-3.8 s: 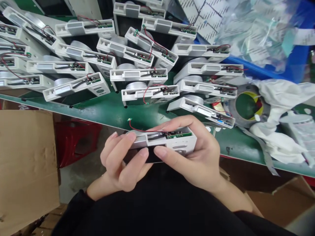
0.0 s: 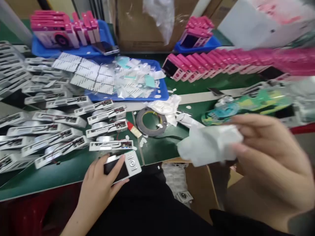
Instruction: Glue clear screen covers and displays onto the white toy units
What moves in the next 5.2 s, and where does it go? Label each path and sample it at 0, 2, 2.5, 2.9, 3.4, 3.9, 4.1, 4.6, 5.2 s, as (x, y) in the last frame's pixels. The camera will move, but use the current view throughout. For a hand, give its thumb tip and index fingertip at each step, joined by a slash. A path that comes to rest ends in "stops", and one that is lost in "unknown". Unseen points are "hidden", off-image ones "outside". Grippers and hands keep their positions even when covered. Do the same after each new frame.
white wiping cloth: (209, 145) hidden hidden hidden (64, 220) outside outside outside outside
black smartphone: (105, 48) (92, 43) (97, 49) (92, 50) (52, 121) outside outside outside (7, 231)
right hand: (221, 137)/(220, 117) (96, 43)/(102, 38) (95, 50)/(102, 46) (99, 73)/(99, 40) (95, 135)/(61, 91) (85, 194)/(50, 185) (94, 200)/(71, 172) (93, 199)/(75, 175) (90, 194)/(72, 173)

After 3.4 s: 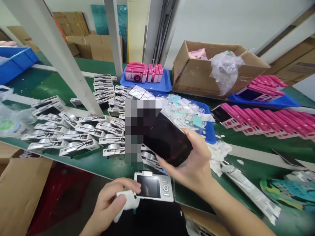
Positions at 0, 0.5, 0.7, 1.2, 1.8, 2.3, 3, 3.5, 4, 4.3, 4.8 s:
white wiping cloth: (127, 202) (129, 207) (117, 203) (113, 206) (113, 205) (114, 201) (116, 203) (114, 203) (113, 203) (113, 208) (111, 209)
black smartphone: (165, 139) (132, 179) (124, 183) (122, 187) (122, 186) (123, 183) (126, 183) (125, 183) (123, 179) (123, 180) (121, 182)
left hand: (125, 195)/(127, 207) (112, 177)/(128, 178) (106, 171)/(115, 184) (107, 173)/(113, 190) (109, 172)/(114, 190) (111, 168)/(113, 189) (113, 171)/(114, 192) (112, 171)/(117, 189) (112, 172)/(121, 181) (121, 184)/(126, 177) (120, 188)/(124, 182)
right hand: (160, 151)/(186, 130) (139, 192)/(160, 174) (149, 202)/(153, 171) (147, 200)/(143, 173) (146, 194)/(140, 171) (145, 199)/(140, 169) (143, 192)/(139, 169) (142, 195)/(138, 165) (137, 200)/(140, 165) (141, 199)/(141, 167) (142, 201)/(142, 169)

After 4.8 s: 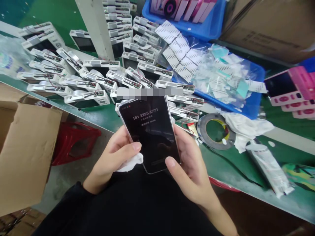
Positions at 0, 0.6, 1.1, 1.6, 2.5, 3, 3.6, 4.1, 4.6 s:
white wiping cloth: (131, 162) (130, 159) (133, 158) (139, 159) (153, 157) (134, 169) (100, 191) outside (218, 154)
black smartphone: (150, 134) (150, 135) (153, 135) (159, 136) (180, 137) (227, 36) (213, 28) stops
left hand: (143, 142)/(148, 137) (141, 136)/(146, 131) (143, 137)/(149, 134) (149, 135)/(153, 138) (155, 126)/(166, 133) unknown
right hand: (161, 159)/(173, 125) (167, 155)/(171, 125) (172, 148)/(168, 124) (176, 150)/(177, 123) (213, 130)/(202, 115) (265, 12)/(233, 31) (221, 65)/(205, 64) outside/(155, 219) (211, 150)/(215, 135)

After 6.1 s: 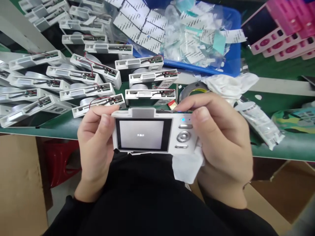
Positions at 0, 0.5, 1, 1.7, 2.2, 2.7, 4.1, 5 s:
white toy camera: (155, 133) (152, 141) (154, 141) (153, 106) (150, 109) stops
white wiping cloth: (188, 165) (187, 178) (186, 179) (180, 126) (210, 126) (195, 169) (220, 161) (169, 136)
left hand: (103, 109)/(115, 111) (101, 117)/(113, 120) (106, 120)/(115, 122) (139, 149)/(135, 121) (140, 152)/(143, 133) (175, 158)/(179, 161) (156, 161)/(154, 137) (147, 143)/(153, 136)
right hand: (191, 107)/(171, 114) (188, 115)/(168, 122) (184, 115)/(166, 123) (176, 100)/(167, 98) (237, 106)/(249, 89) (208, 176)/(218, 159) (212, 160)/(201, 156) (173, 141)/(164, 142)

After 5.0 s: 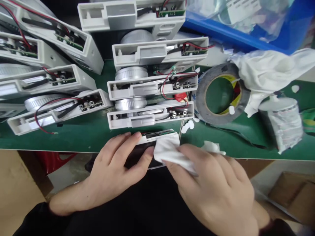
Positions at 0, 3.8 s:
white wiping cloth: (173, 153) outside
left hand: (142, 152)/(151, 148) (138, 158)/(149, 145)
right hand: (180, 165)/(166, 160) outside

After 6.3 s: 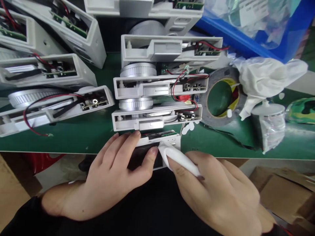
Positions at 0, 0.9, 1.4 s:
white wiping cloth: (178, 161) (186, 160) hidden

